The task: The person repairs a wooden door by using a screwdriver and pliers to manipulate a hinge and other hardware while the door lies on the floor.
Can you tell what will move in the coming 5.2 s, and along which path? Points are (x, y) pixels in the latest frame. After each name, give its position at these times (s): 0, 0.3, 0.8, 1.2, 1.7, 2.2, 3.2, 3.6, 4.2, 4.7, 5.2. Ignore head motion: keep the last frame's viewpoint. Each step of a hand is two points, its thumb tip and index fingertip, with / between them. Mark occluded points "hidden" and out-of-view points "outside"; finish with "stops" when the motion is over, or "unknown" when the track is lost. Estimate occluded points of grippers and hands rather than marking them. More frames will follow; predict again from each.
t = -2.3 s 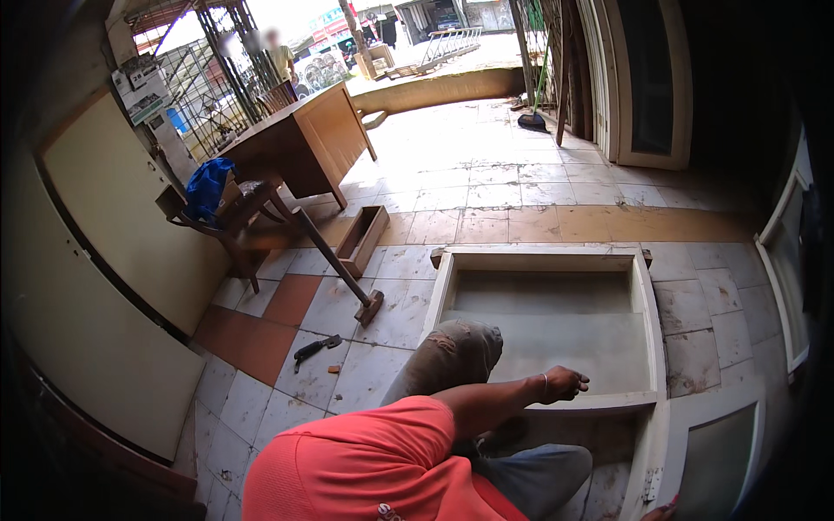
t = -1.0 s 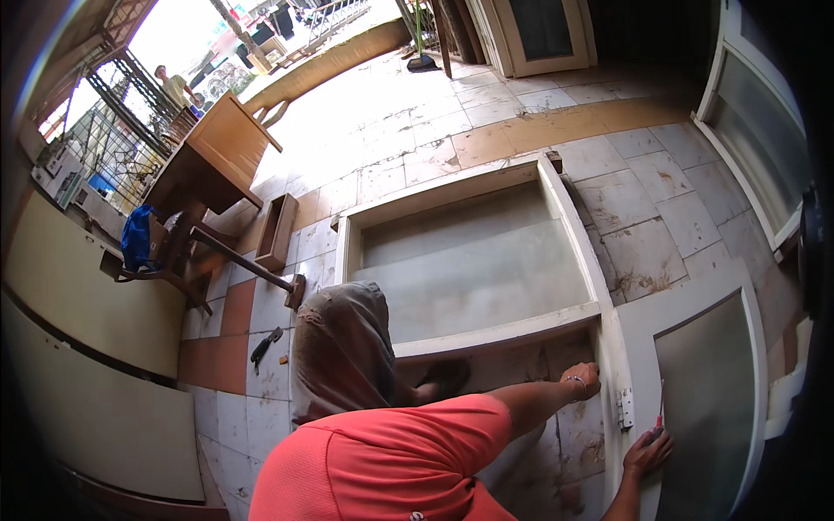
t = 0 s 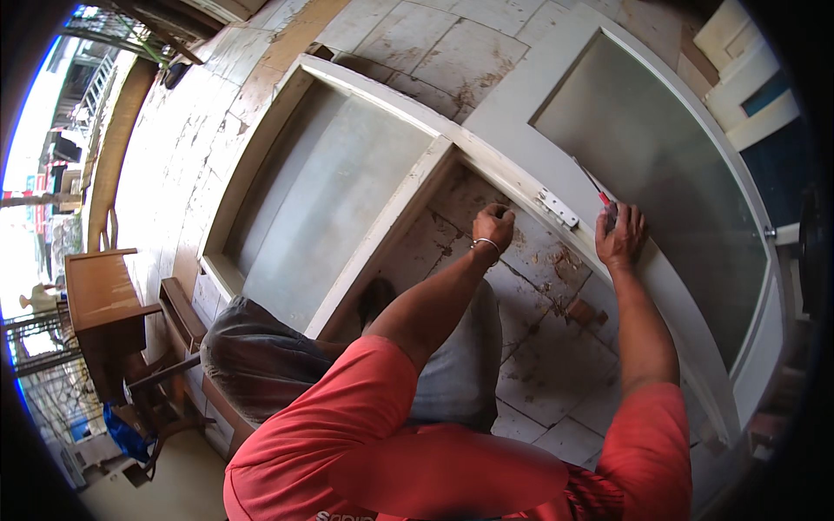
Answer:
left hand: (507, 210)/(503, 209) (520, 202)/(512, 197) (534, 197)/(528, 188) (546, 197)/(543, 193) (542, 200)/(538, 192) (543, 197)/(539, 194) (544, 197)/(540, 196) (544, 201)/(541, 199) (541, 198)/(538, 196) (540, 195)/(533, 194) (537, 201)/(533, 202)

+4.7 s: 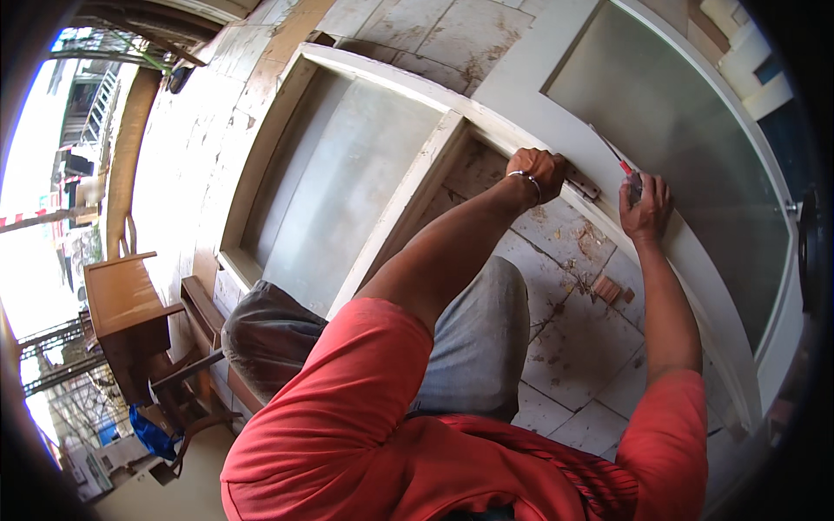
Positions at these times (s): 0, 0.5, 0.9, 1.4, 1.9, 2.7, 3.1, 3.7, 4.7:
screwdriver with red collar and clear handle: (625, 168) (629, 171) (630, 169) (627, 169) (618, 164) (653, 223) (498, 497) outside outside
left hand: (558, 172)/(551, 171) (556, 177)/(552, 179) (559, 179)/(555, 181) (556, 175)/(549, 177) (545, 183)/(538, 189) (568, 231)/(587, 220) unknown
right hand: (631, 183)/(643, 175) (630, 184)/(642, 179) (633, 182)/(644, 175) (629, 184)/(642, 176) (627, 188)/(640, 180) (633, 240)/(640, 237) (480, 494)/(486, 492) outside outside

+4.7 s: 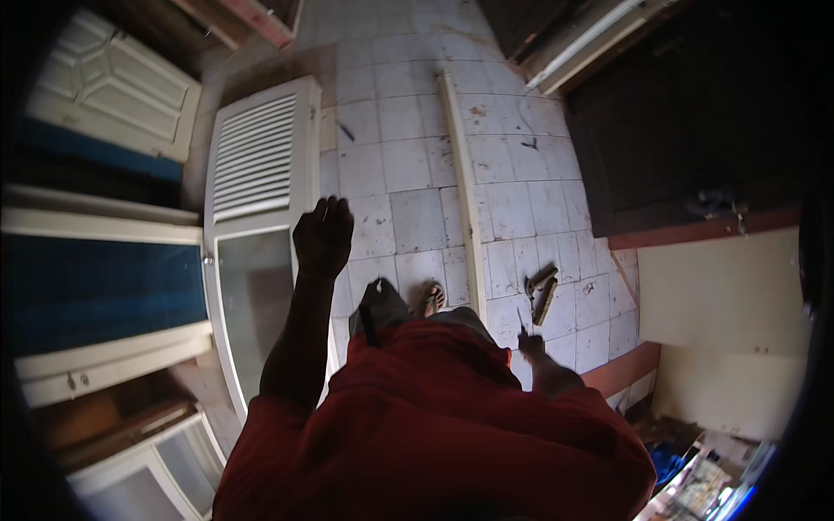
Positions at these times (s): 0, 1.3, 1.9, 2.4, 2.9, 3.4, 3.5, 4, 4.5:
screwdriver with red collar and clear handle: (524, 330) (435, 41) (348, 110) (328, 111) (330, 121) stops
left hand: (345, 215)/(344, 205) (350, 70)/(346, 69) (326, 121)/(324, 119) (299, 120)/(296, 115) (318, 125)/(321, 125) stops
right hand: (517, 335)/(521, 335) (440, 40)/(449, 45) (353, 106)/(356, 111) (335, 108)/(337, 112) (336, 118)/(336, 121) stops

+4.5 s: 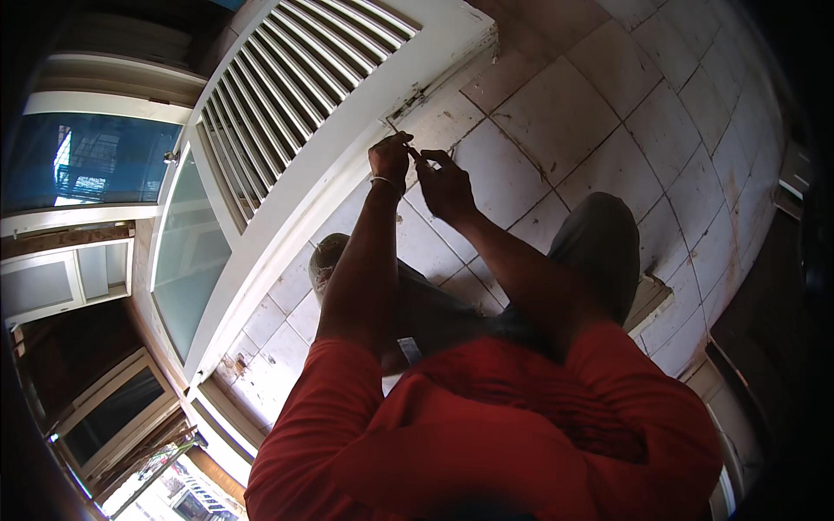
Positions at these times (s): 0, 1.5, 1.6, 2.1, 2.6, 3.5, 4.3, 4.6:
right hand: (418, 165)/(422, 155) (422, 168)/(434, 162) (422, 168)/(427, 165) (432, 163)/(433, 164) (428, 170)/(438, 162) (426, 168)/(432, 162) (419, 174)/(422, 171) (420, 171)/(426, 172)

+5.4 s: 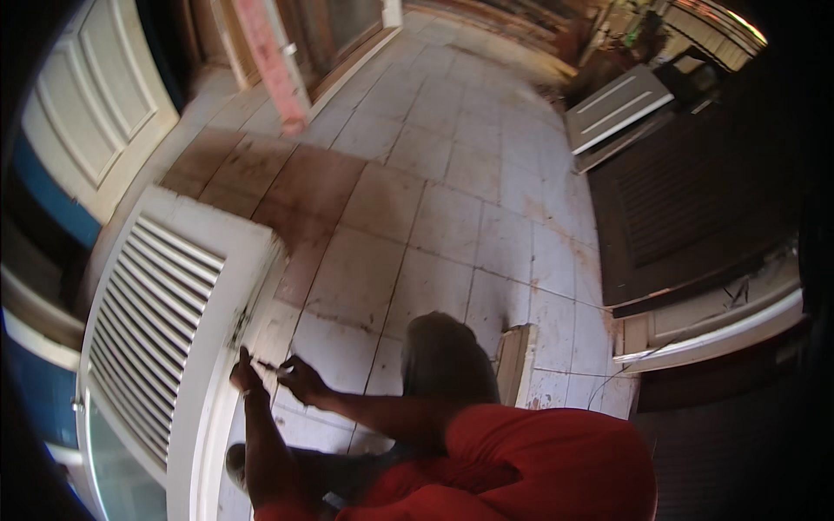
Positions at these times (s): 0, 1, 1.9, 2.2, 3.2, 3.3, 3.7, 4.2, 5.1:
screwdriver with red collar and clear handle: (268, 366) (262, 357) (255, 343) (254, 350) stops
left hand: (238, 347)/(247, 354) (238, 342)/(245, 350) (219, 338)/(224, 339) stops
right hand: (276, 375)/(282, 367) (275, 372)/(279, 361) (268, 353)/(275, 347) (266, 356)/(271, 359) (258, 354)/(266, 361) (260, 355)/(267, 360) (260, 359)/(265, 354) (262, 355)/(262, 360) (256, 357)/(256, 357)

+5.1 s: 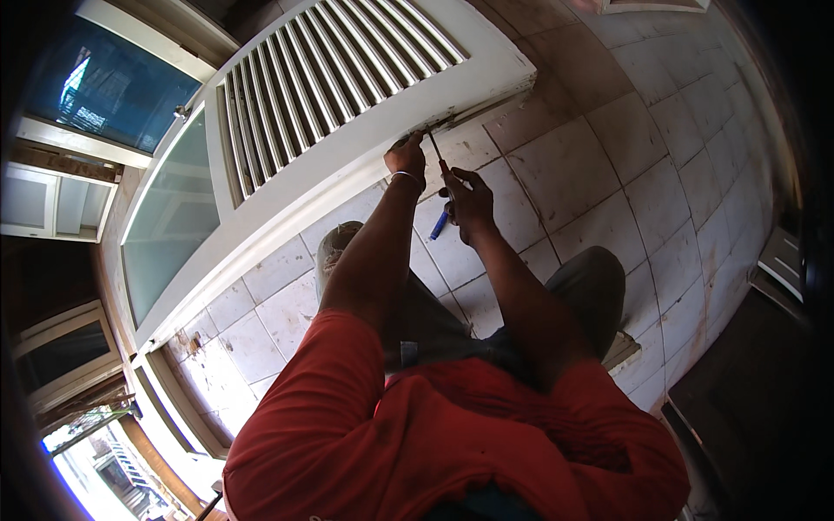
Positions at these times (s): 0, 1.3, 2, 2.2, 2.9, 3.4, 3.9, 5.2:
left hand: (411, 132)/(411, 134) (412, 135)/(420, 137) (408, 135)/(418, 137) (414, 131)/(422, 136) (415, 137)/(423, 139) (414, 147)/(422, 148) (425, 139)/(435, 140) (429, 141)/(435, 144)
right hand: (445, 172)/(441, 172) (448, 177)/(446, 178) (462, 176)/(456, 176) (457, 178)/(451, 175) (464, 175)/(462, 169) (461, 182)/(460, 181) (455, 184)/(456, 180) (454, 187)/(460, 182)

